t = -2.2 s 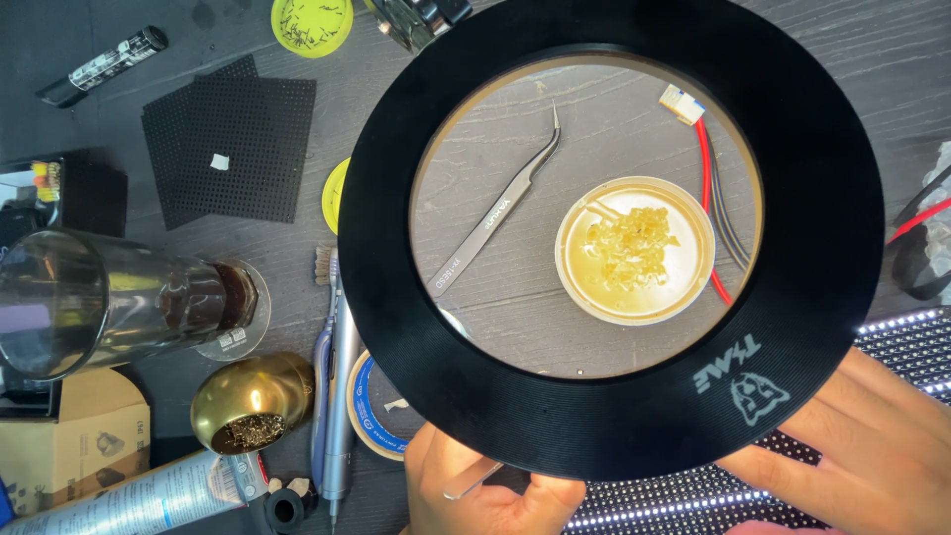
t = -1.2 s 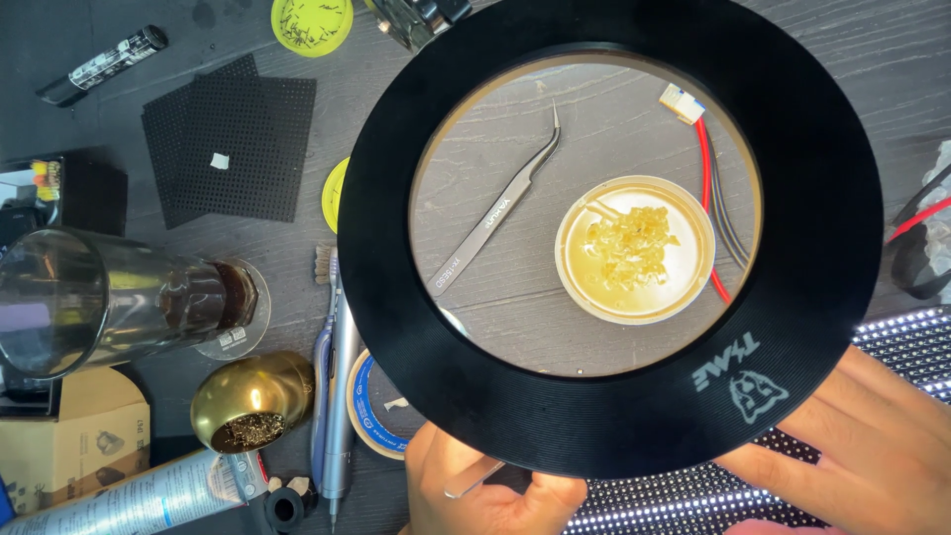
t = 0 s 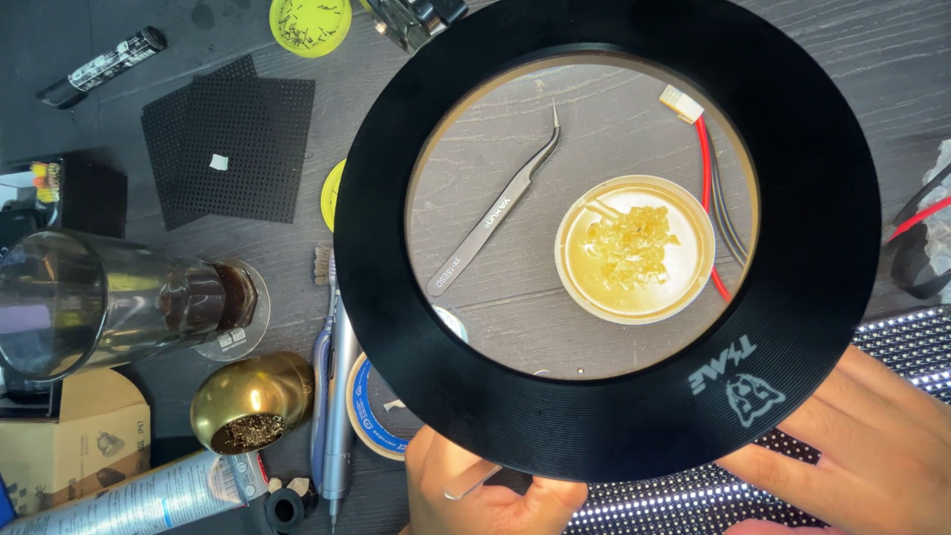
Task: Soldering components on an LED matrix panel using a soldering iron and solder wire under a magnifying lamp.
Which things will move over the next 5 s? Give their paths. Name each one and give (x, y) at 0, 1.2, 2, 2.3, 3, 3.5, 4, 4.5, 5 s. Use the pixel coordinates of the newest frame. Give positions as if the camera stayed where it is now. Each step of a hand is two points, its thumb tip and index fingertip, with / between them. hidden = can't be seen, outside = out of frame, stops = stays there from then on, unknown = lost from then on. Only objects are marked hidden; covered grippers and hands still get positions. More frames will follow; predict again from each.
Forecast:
left hand: (551, 474)/(499, 486) (559, 469)/(503, 484) (548, 466)/(490, 488) (548, 466)/(494, 489) (555, 453)/(498, 487) (550, 457)/(504, 483) (555, 460)/(502, 480) (553, 466)/(503, 481) (553, 454)/(505, 483)
right hand: (731, 531)/(719, 451) (725, 532)/(714, 450) outside/(699, 440) (731, 533)/(698, 441) outside/(706, 445) outside/(711, 449) outside/(702, 443) outside/(702, 443) outside/(710, 451)

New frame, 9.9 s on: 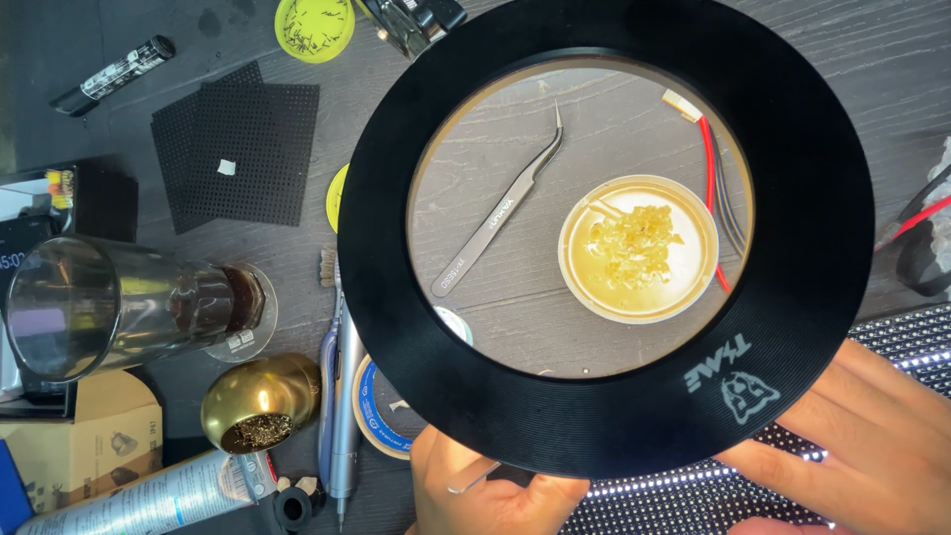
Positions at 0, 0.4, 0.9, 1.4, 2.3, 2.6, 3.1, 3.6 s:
straight metal tweezers: (475, 476) (478, 476) (476, 476) (466, 460) outside outside outside outside
left hand: (553, 457)/(510, 483) (559, 450)/(509, 482) (564, 443)/(501, 483) (545, 443)/(507, 413) outside outside outside outside
right hand: (731, 527)/(713, 446) (733, 532)/(715, 448) (737, 531)/(715, 444) outside/(706, 440) outside outside outside outside

